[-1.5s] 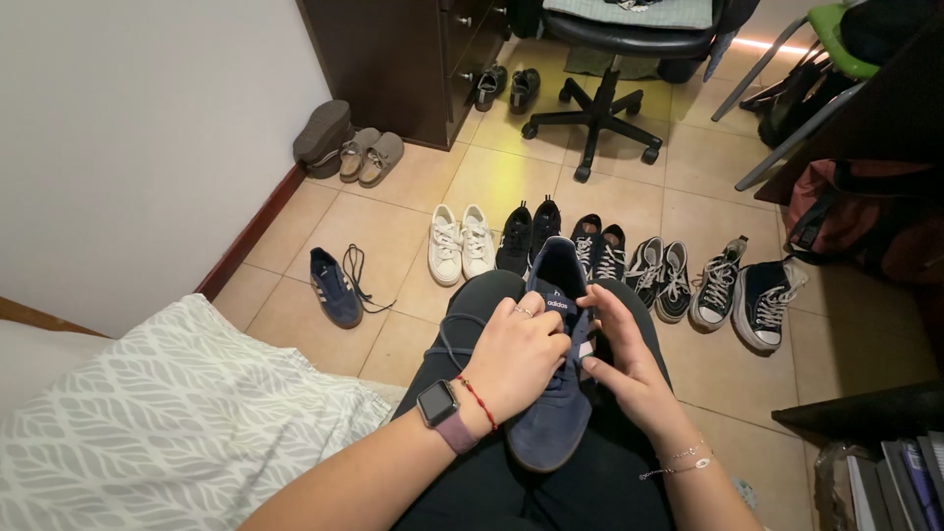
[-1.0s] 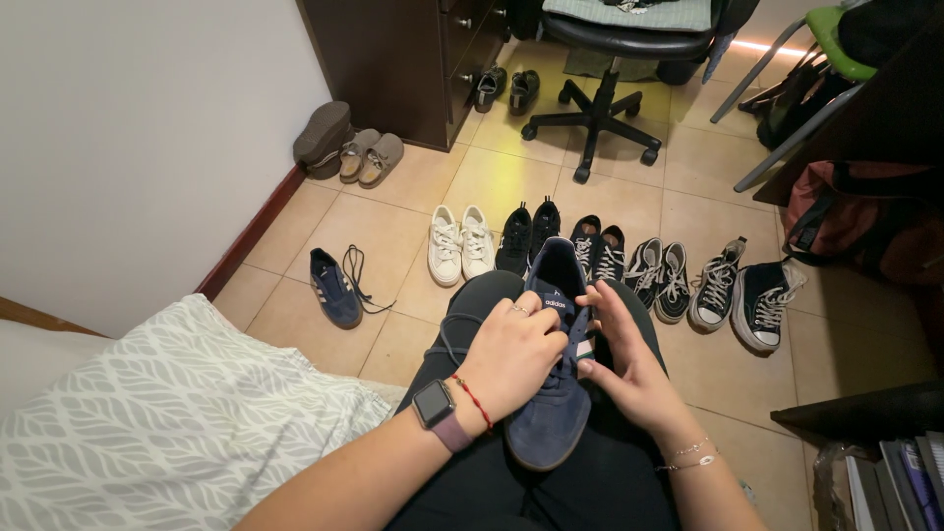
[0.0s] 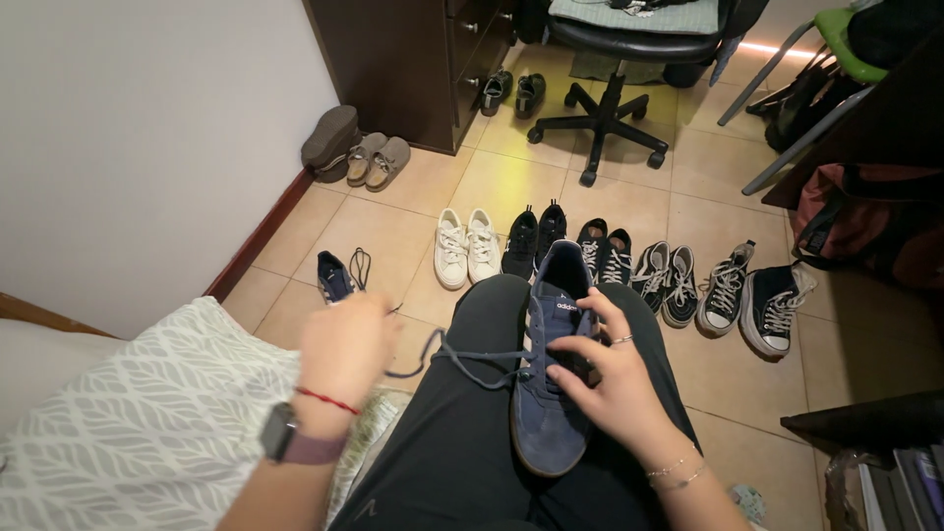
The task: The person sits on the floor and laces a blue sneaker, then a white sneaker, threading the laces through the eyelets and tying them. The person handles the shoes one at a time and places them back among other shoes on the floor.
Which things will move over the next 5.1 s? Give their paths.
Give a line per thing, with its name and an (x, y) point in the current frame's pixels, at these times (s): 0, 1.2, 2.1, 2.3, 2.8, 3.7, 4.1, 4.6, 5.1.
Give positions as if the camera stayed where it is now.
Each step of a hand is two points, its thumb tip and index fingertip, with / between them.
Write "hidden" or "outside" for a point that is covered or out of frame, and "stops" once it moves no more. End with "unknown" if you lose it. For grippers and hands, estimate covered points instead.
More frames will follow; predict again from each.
navy blue shoelace: (479, 358) (567, 353) (593, 352) (609, 354) (618, 360) (579, 374) (538, 373) stops
left hand: (392, 319)/(386, 311) (519, 338)/(534, 338) (507, 330)/(523, 333) (510, 332)/(523, 334) (506, 328)/(520, 331) (558, 382)/(553, 366) (555, 373)/(545, 365) (545, 360)/(537, 353) (558, 358)/(559, 351)
right hand: (550, 373)/(552, 353) (621, 346)/(618, 364) (705, 336)/(710, 371) (757, 330)/(746, 370) (761, 346)/(764, 362) (653, 358)/(667, 317) (554, 392)/(561, 294) (563, 368)/(582, 331) (565, 376)/(571, 324)

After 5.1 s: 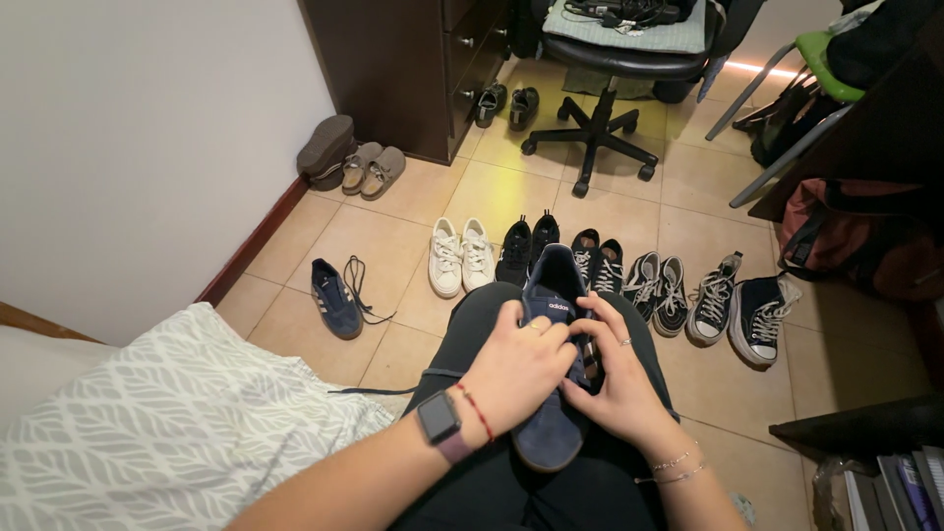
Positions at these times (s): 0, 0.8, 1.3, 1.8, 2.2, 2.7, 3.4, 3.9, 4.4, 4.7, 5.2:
navy blue shoelace: (543, 376) (541, 374) (520, 374) (529, 383) (533, 362) (548, 379) (518, 365) (472, 368) (517, 376) (524, 376) (497, 376)
left hand: (556, 365)/(557, 359) (561, 373)/(567, 360) (508, 355)/(495, 357) (566, 373)/(560, 370) (519, 346)/(507, 347) (545, 380)/(542, 346) (484, 331)/(465, 336) (380, 329)/(366, 344) (574, 383)/(570, 375) (561, 369)/(555, 368) (484, 311)/(480, 317)

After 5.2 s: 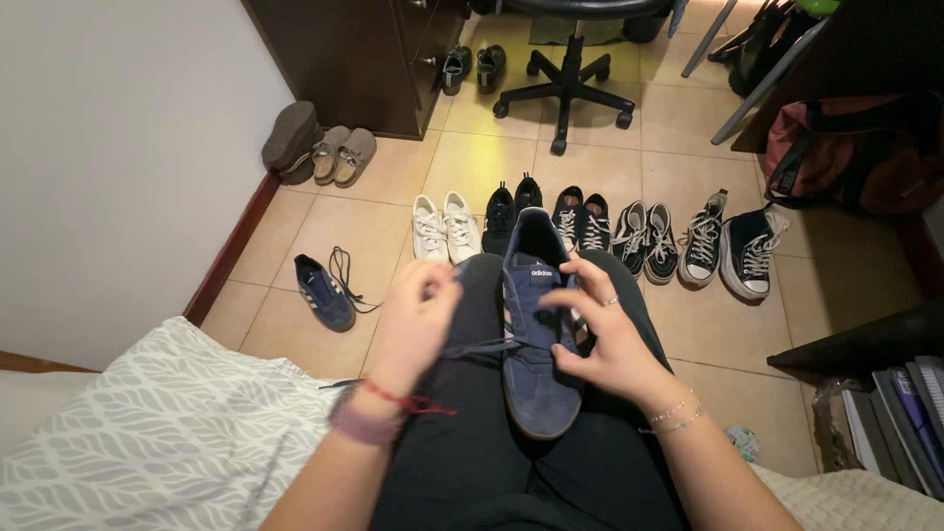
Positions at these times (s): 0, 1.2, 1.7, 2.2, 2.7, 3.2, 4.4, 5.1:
navy blue shoelace: (475, 345) (511, 355) (527, 348) (529, 346) (534, 343) (516, 348) (544, 328) (556, 325)
left hand: (455, 283)/(452, 288) (527, 369)/(503, 369) (537, 357)/(514, 333) (541, 360)/(515, 330) (531, 360)/(501, 336) (524, 357)/(507, 327) (535, 358)/(506, 332) (534, 357)/(505, 332)
right hand: (554, 351)/(544, 307) (544, 333)/(543, 326) (551, 341)/(552, 338) (546, 356)/(571, 344) (633, 275)/(634, 292) (522, 346)/(519, 333) (597, 306)/(597, 289) (623, 297)/(635, 301)

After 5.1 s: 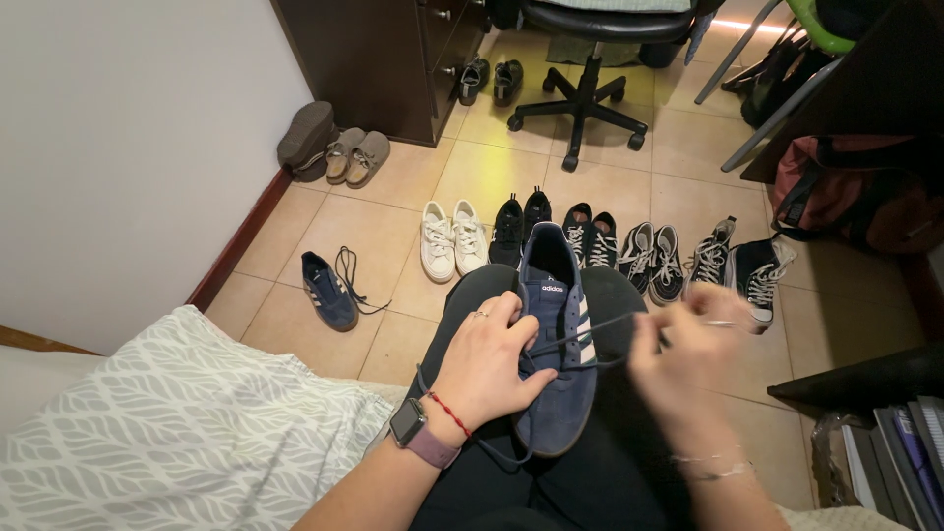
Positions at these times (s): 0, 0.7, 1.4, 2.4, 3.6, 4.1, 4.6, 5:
navy blue shoelace: (572, 347) (557, 358) (545, 368) (574, 371) (552, 376) (560, 382) (561, 389) (561, 391)
left hand: (550, 377)/(523, 351) (549, 378)/(526, 350) (541, 372)/(527, 354) (514, 378)/(528, 325) (569, 407)/(552, 354) (573, 413)/(554, 358) (573, 403)/(568, 345) (572, 410)/(577, 364)
right hand: (642, 323)/(654, 329) (571, 353)/(572, 333) (548, 362)/(559, 360) (656, 324)/(662, 305) (553, 386)/(559, 380) (574, 371)/(586, 393) (575, 406)/(582, 402) (565, 409)/(579, 403)

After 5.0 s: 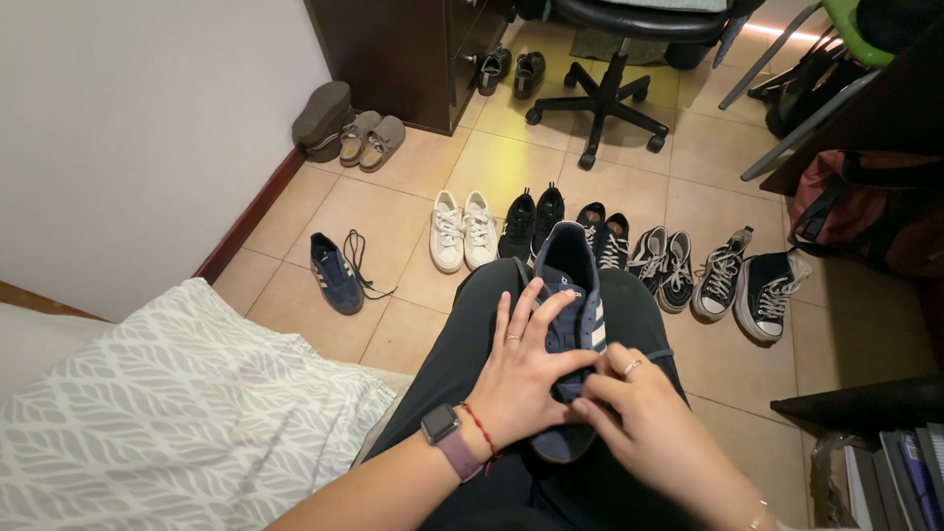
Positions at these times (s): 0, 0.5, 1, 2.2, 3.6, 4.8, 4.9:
navy blue shoelace: (575, 389) (580, 393) (635, 418) (606, 388) (620, 439) (643, 456) (646, 460)
left hand: (585, 408)/(594, 363) (589, 410)/(594, 362) (591, 423)/(594, 364) (597, 418)/(596, 355) (555, 408)/(556, 330) (538, 402)/(553, 367) (541, 400)/(553, 365)
right hand: (579, 407)/(593, 402) (584, 428)/(594, 424) (799, 485)/(823, 499) (579, 443)/(607, 405) (693, 484)/(716, 489) (539, 433)/(551, 436) (535, 445)/(544, 445)

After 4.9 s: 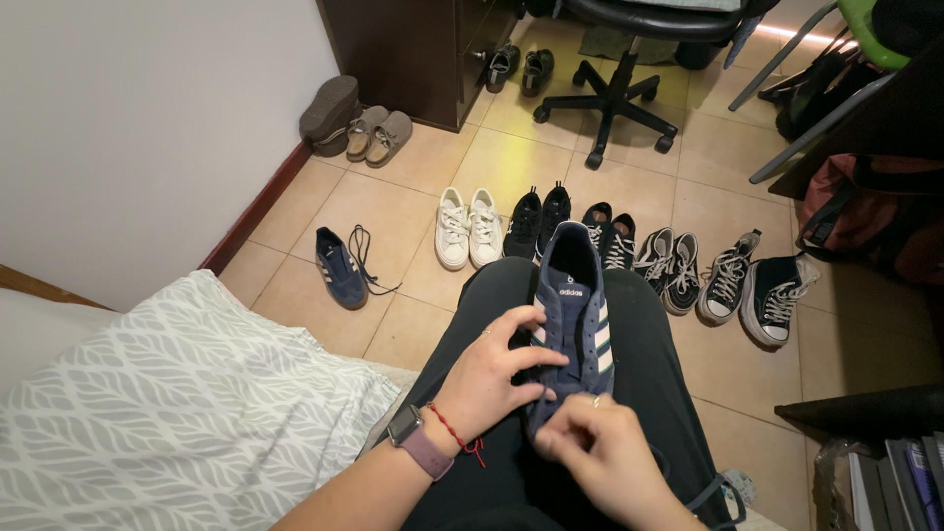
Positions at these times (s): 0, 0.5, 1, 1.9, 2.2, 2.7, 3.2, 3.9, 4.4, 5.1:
navy blue shoelace: (652, 460) (594, 453) (588, 490) (615, 470) (615, 476) (614, 470) (638, 470) (595, 426) (751, 331) (623, 245)
left hand: (548, 398)/(560, 363) (552, 397)/(560, 355) (578, 408)/(594, 371) (581, 404)/(591, 370) (594, 399)/(595, 372) (593, 397)/(597, 364) (584, 382)/(585, 357) (575, 469)/(564, 464) (697, 408)/(736, 389) (605, 145)/(616, 191)
right hand: (540, 442)/(550, 443) (590, 415)/(601, 436) (594, 398)/(606, 401) (619, 388)/(619, 402) (613, 367)/(610, 385) (620, 371)/(617, 394) (696, 351)/(681, 366) (623, 425)/(620, 439) (859, 241)/(854, 257) (653, 321)/(638, 321)

